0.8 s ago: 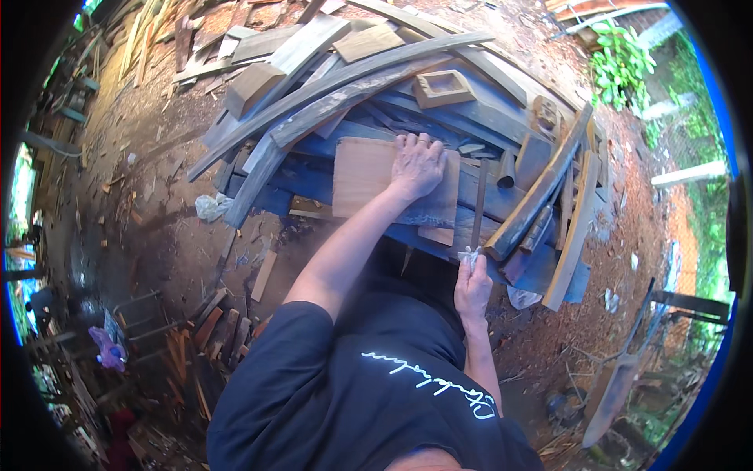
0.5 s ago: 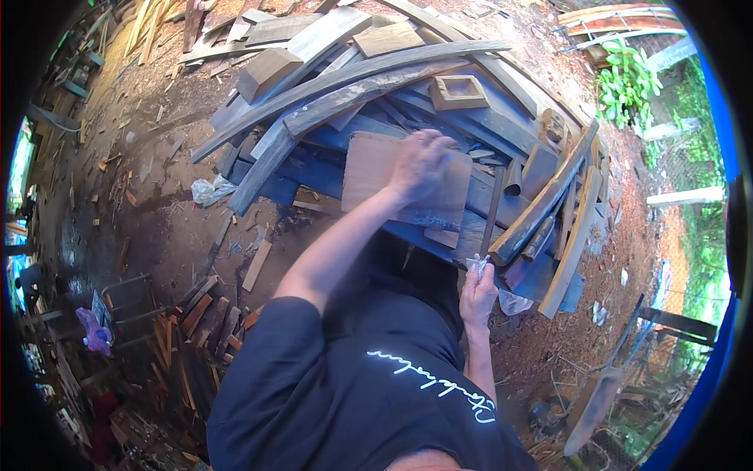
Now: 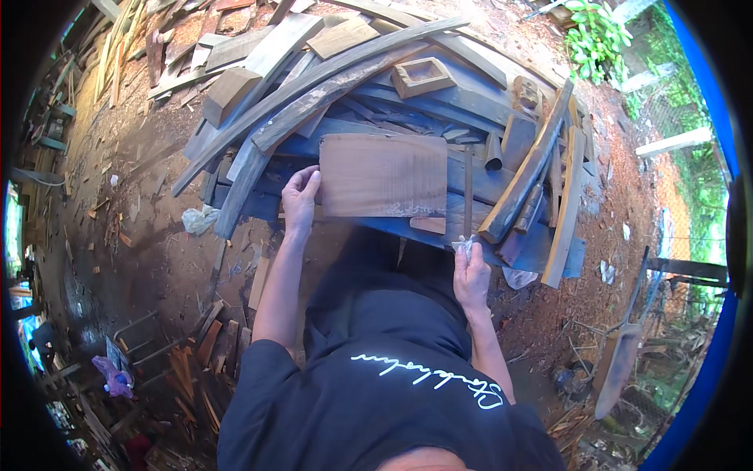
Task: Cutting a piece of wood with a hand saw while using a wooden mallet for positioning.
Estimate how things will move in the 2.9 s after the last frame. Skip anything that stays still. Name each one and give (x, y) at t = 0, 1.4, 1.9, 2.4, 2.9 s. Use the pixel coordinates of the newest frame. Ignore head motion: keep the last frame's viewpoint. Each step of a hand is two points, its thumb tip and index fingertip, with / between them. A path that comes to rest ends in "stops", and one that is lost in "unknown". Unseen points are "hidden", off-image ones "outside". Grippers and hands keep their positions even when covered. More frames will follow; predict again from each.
narrow hand saw with cloth-wrapped handle: (468, 207) (463, 198) (456, 189) (442, 174) (442, 172)
left hand: (314, 171)/(316, 166) (448, 141)/(441, 131) (426, 131)/(417, 129) stops
right hand: (462, 248)/(466, 255) (459, 237)/(463, 243) (448, 227)/(452, 230) (438, 212)/(444, 216) (440, 215)/(445, 216)

